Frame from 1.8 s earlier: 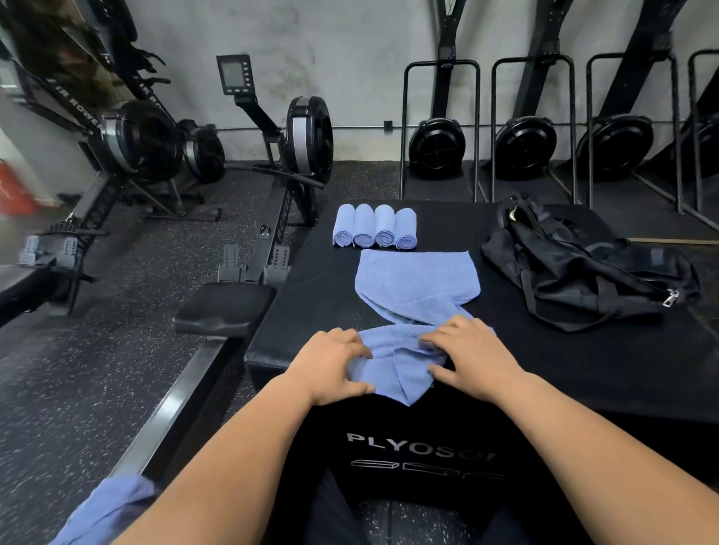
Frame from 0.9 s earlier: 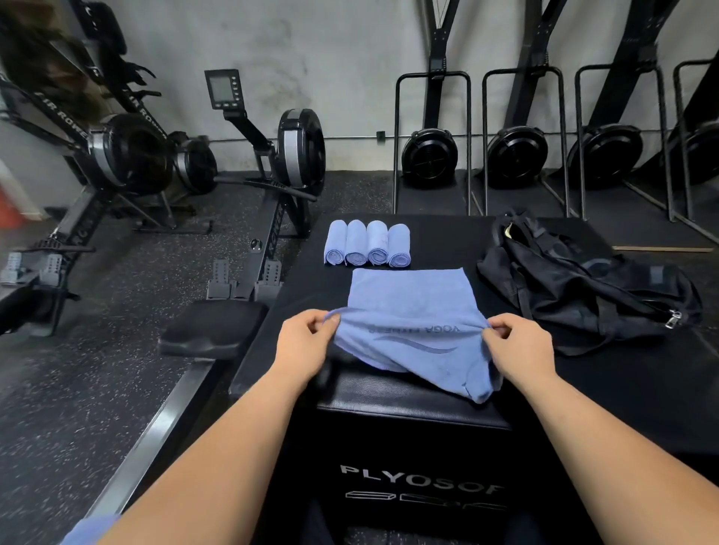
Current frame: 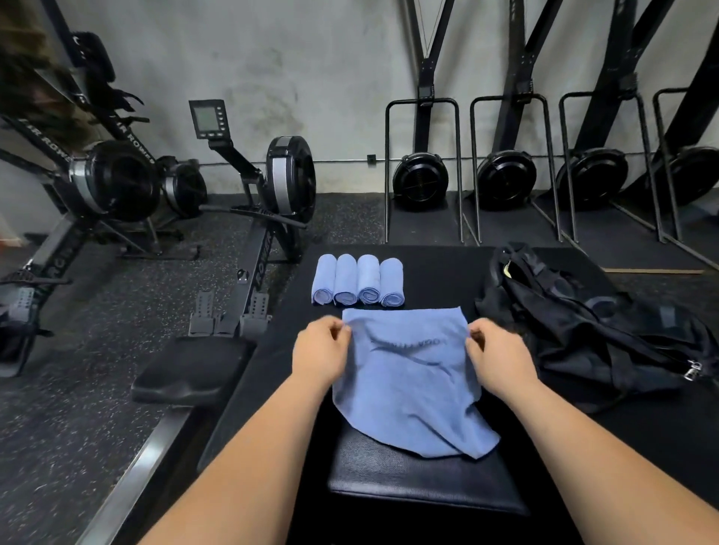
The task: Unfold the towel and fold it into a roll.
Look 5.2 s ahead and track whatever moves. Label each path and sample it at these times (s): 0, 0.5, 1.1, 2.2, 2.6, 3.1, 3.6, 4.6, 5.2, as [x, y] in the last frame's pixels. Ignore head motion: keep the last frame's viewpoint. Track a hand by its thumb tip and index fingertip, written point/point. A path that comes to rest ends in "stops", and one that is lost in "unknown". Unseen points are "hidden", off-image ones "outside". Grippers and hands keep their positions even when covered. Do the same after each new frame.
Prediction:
light blue towel: [409, 380] [410, 385] [418, 456] [422, 434] [421, 436] [420, 435] [421, 422] [407, 319] [410, 331]
left hand: [346, 328]/[346, 335] [361, 385]/[355, 378] [345, 423]/[335, 435] [341, 358]/[344, 359] [344, 358]/[345, 359] [345, 360]/[342, 357] [337, 341]/[335, 342] [287, 202]/[286, 203] [282, 246]/[276, 246]
right hand: [472, 342]/[468, 339] [449, 376]/[455, 363] [459, 430]/[471, 436] [484, 359]/[483, 365] [476, 359]/[477, 352] [477, 366]/[478, 354] [491, 345]/[486, 333] [525, 220]/[533, 220] [535, 230]/[544, 233]

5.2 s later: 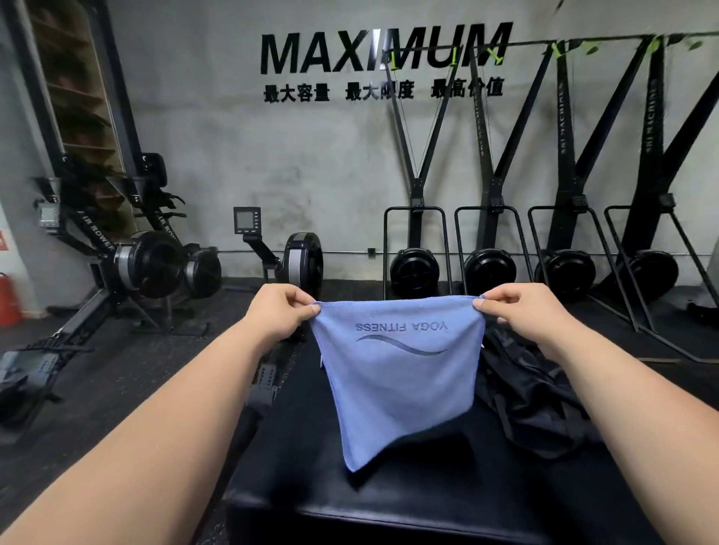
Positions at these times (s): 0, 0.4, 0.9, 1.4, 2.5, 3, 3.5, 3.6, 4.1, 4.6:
light blue towel: [400, 369] [414, 378] [405, 467] [404, 473] [400, 449] [403, 450] [405, 452] [404, 451] [402, 439] [403, 436]
left hand: [317, 308]/[314, 308] [315, 299]/[320, 304] [331, 393]/[338, 393] [380, 434]/[366, 416] [383, 463]/[376, 433] [369, 496]/[370, 458] [373, 507]/[369, 456] [372, 506]/[370, 457] [366, 509]/[369, 465] [357, 501]/[352, 481]
right hand: [474, 302]/[480, 304] [498, 299]/[503, 306] [473, 390]/[470, 393] [422, 428]/[436, 409] [420, 452]/[425, 433] [450, 497]/[447, 472] [447, 534]/[452, 503] [449, 522]/[454, 501] [459, 478]/[467, 489] [459, 468]/[467, 479]

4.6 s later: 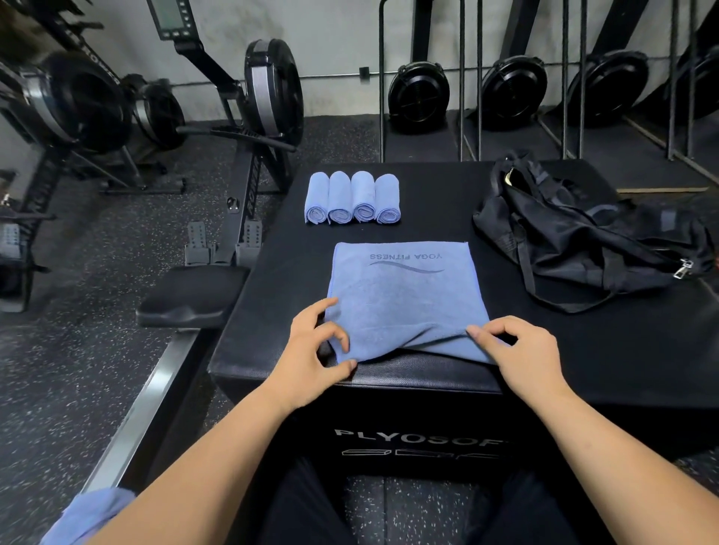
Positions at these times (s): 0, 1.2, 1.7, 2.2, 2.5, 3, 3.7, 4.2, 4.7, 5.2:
light blue towel: [407, 299] [406, 292] [403, 287] [407, 326] [411, 323] [409, 309] [408, 304] [408, 305] [402, 304] [408, 300]
left hand: [354, 367]/[347, 350] [314, 294]/[319, 294] [343, 308]/[345, 292] [333, 344]/[339, 331] [333, 338]/[335, 309] [341, 299]/[338, 272] [342, 295]/[335, 266] [395, 307]/[382, 274] [364, 307]/[351, 279] [363, 309]/[353, 285]
right hand: [473, 330]/[481, 341] [500, 303]/[495, 299] [471, 306]/[461, 298] [488, 349]/[475, 342] [492, 322]/[489, 314] [487, 297]/[477, 273] [485, 292]/[476, 272] [417, 306]/[426, 278] [419, 308]/[421, 278] [389, 309]/[393, 279]

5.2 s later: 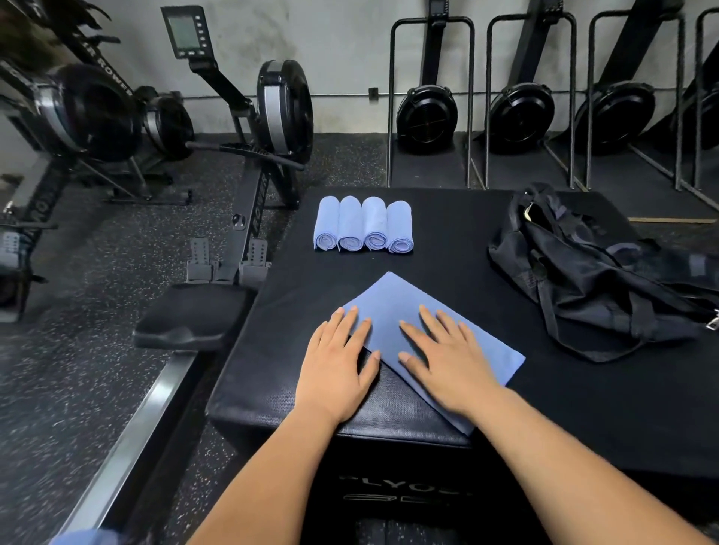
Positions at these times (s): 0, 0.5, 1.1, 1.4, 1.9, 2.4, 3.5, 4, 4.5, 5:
left hand: [375, 352]/[364, 323] [381, 359]/[376, 325] [391, 375]/[388, 335] [396, 388]/[400, 353] [397, 416]/[396, 383] [397, 412]/[386, 394] [380, 382]/[376, 387] [378, 381]/[382, 378] [380, 396]/[380, 375] [375, 377]/[375, 380]
right hand: [403, 353]/[407, 318] [392, 338]/[399, 312] [411, 364]/[416, 327] [445, 392]/[446, 347] [460, 417]/[456, 390] [464, 405]/[461, 391] [477, 387]/[481, 388] [473, 388]/[472, 382] [473, 402]/[472, 377] [473, 382]/[476, 382]

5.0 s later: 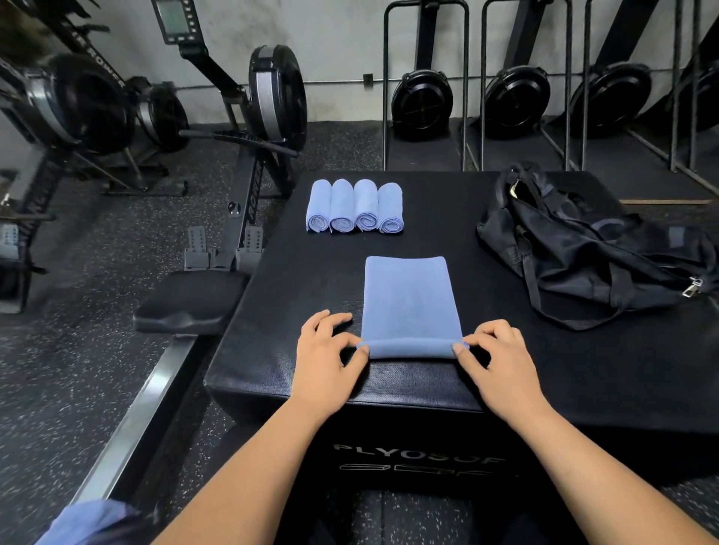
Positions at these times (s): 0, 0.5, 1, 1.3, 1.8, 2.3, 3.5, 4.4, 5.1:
light blue towel: [410, 311] [411, 313] [412, 309] [414, 318] [413, 316] [413, 315] [414, 327] [417, 336] [416, 320]
left hand: [364, 345]/[364, 349] [364, 345]/[366, 343] [367, 344]/[365, 332] [367, 342]/[364, 347] [365, 342]/[365, 333] [368, 342]/[364, 333] [370, 344]/[365, 327] [373, 345]/[365, 324] [373, 313]/[383, 306]
right hand: [458, 349]/[461, 349] [457, 351]/[458, 347] [456, 352]/[456, 335] [459, 351]/[462, 353] [462, 345]/[459, 337] [459, 346]/[459, 332] [456, 348]/[459, 331] [456, 356]/[461, 331] [452, 319]/[443, 306]

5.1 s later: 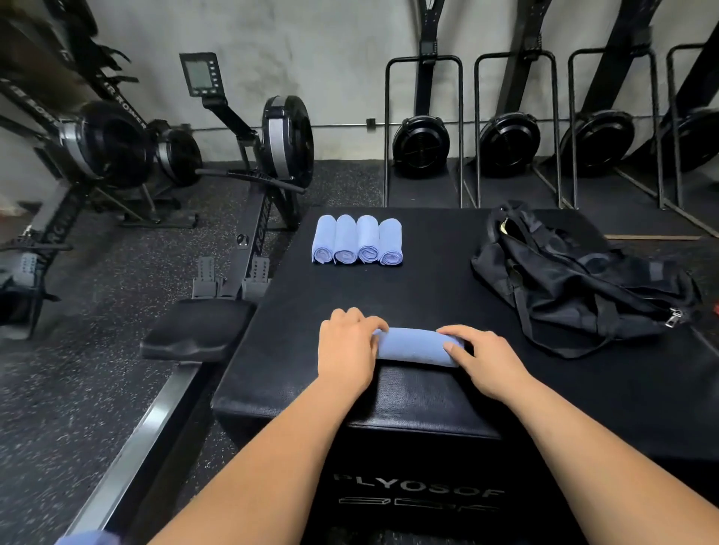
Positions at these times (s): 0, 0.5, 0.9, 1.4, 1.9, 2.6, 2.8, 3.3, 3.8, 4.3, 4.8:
light blue towel: [413, 346] [414, 344] [424, 341] [420, 307] [420, 274] [413, 237] [412, 237] [413, 240] [413, 240] [413, 240] hidden
left hand: [373, 339]/[383, 333] [415, 371]/[405, 328] [420, 365]/[416, 322] [408, 340]/[408, 307] [399, 304]/[386, 276] [396, 297]/[378, 271] [396, 298]/[377, 274] [392, 306]/[377, 288] [318, 338]/[299, 312] [141, 457]/[114, 429] outside
right hand: [448, 346]/[439, 333] [434, 357]/[429, 340] [430, 377]/[435, 344] [419, 340]/[427, 317] [422, 297]/[428, 275] [417, 256]/[420, 239] [417, 257]/[420, 239] [402, 280]/[408, 251] [326, 322]/[331, 283] [166, 425]/[166, 372] outside/[56, 503]

